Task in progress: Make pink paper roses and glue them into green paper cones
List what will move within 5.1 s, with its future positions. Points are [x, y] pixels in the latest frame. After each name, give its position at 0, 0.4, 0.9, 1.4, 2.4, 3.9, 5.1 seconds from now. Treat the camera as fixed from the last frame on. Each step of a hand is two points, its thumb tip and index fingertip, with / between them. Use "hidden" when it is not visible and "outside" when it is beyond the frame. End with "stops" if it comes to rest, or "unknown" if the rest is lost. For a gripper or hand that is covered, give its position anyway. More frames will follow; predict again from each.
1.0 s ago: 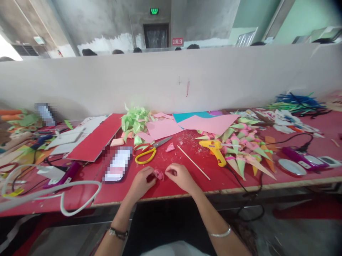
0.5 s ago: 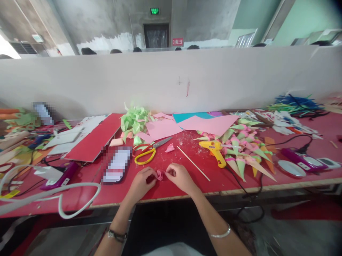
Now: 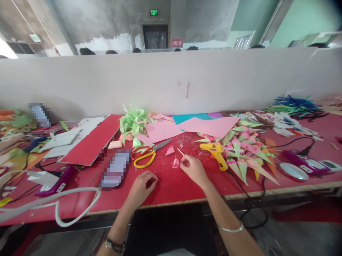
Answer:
pink curled paper petal piece: [175, 163] [165, 145] [172, 142] stops
pink rolled paper rose bud: [170, 151] [170, 151] [170, 151] [170, 151] [169, 150] [166, 146] [162, 145]
left hand: [155, 181]/[157, 182] [154, 181]/[158, 182] [155, 181]/[158, 183] [155, 181]/[158, 183] [168, 153]/[168, 150] [162, 151]/[162, 145] [164, 150]/[164, 142]
right hand: [181, 163]/[182, 165] [171, 145]/[170, 146] [175, 141]/[176, 142] [177, 139]/[175, 139] [176, 139]/[173, 136] [172, 144]/[170, 146] [166, 143]/[166, 142]

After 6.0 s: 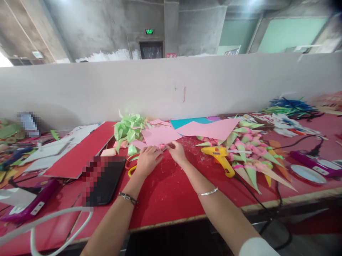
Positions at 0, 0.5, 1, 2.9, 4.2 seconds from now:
pink rolled paper rose bud: [162, 147] [163, 149] [163, 149] [155, 151] [156, 150]
yellow hot glue gun: [220, 156] [220, 156] [220, 156] hidden [179, 142]
left hand: [162, 156]/[163, 154] [161, 153]/[160, 150] [161, 154]/[160, 148] [155, 146]/[155, 146] [157, 151]/[157, 151]

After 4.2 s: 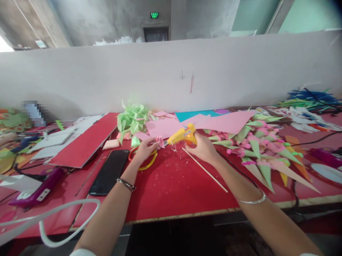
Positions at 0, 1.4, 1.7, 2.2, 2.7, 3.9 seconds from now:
yellow hot glue gun: [185, 134] [186, 136] [186, 136] [186, 135] [186, 134] [209, 134]
right hand: [186, 145]/[189, 137] [188, 143]/[191, 137] [189, 143]/[192, 136] [190, 143]/[192, 135] [189, 143]/[191, 134] [211, 140]/[214, 140]

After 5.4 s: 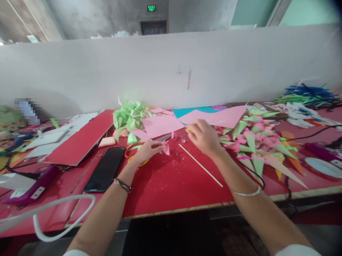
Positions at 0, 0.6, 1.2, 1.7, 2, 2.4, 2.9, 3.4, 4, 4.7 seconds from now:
pink curled paper petal piece: [174, 135] [174, 135] [174, 135] [174, 135] [174, 135] [174, 135] [174, 135] [174, 135] [174, 135] [174, 149]
pink rolled paper rose bud: [166, 148] [169, 151] [170, 146] [173, 145] [173, 146] [174, 147] [176, 148] [168, 151] [163, 161] [166, 164]
yellow hot glue gun: [192, 129] [203, 132] stops
left hand: [165, 147]/[166, 149] [169, 150]/[169, 151] [163, 141]/[166, 138] [166, 146]/[167, 144] [166, 148]/[167, 147] [172, 155]/[171, 153] [174, 155]/[173, 153] [163, 155]/[163, 156] [158, 167]/[158, 167] [161, 169]/[161, 169]
right hand: [190, 131]/[187, 129] [172, 146]/[171, 146] [175, 141]/[175, 142] [175, 140]/[176, 142] [176, 140]/[177, 143] [177, 140]/[178, 143] [177, 141]/[178, 144] [177, 141]/[175, 142] [178, 131]/[171, 130] [176, 145]/[174, 146]

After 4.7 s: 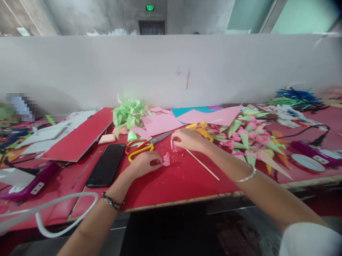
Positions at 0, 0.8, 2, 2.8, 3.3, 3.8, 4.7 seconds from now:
pink curled paper petal piece: [174, 145] [176, 160] [179, 162] [177, 153] [173, 157] [174, 160] [171, 156]
left hand: [161, 164]/[161, 165] [162, 165]/[162, 166] [160, 165]/[161, 166] [163, 164]/[163, 166] [164, 166]/[164, 166] stops
right hand: [176, 141]/[173, 143] [178, 155]/[177, 156] [180, 156]/[177, 159] [179, 150]/[179, 151] [177, 156]/[180, 156] [180, 161]/[180, 160] [175, 158]/[178, 158]

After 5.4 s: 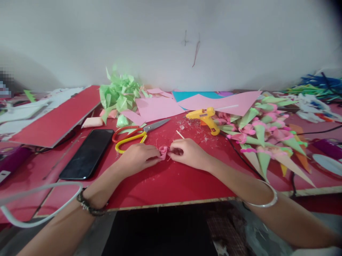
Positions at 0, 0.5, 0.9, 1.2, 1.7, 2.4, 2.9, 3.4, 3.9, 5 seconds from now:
right hand: [171, 154]/[175, 157] [170, 156]/[175, 158] [171, 156]/[177, 159] [173, 154]/[180, 157] [173, 154]/[181, 158] [173, 152]/[180, 157] [173, 156]/[181, 161] [174, 160]/[179, 164] [175, 163]/[181, 165] [171, 156]/[173, 159]

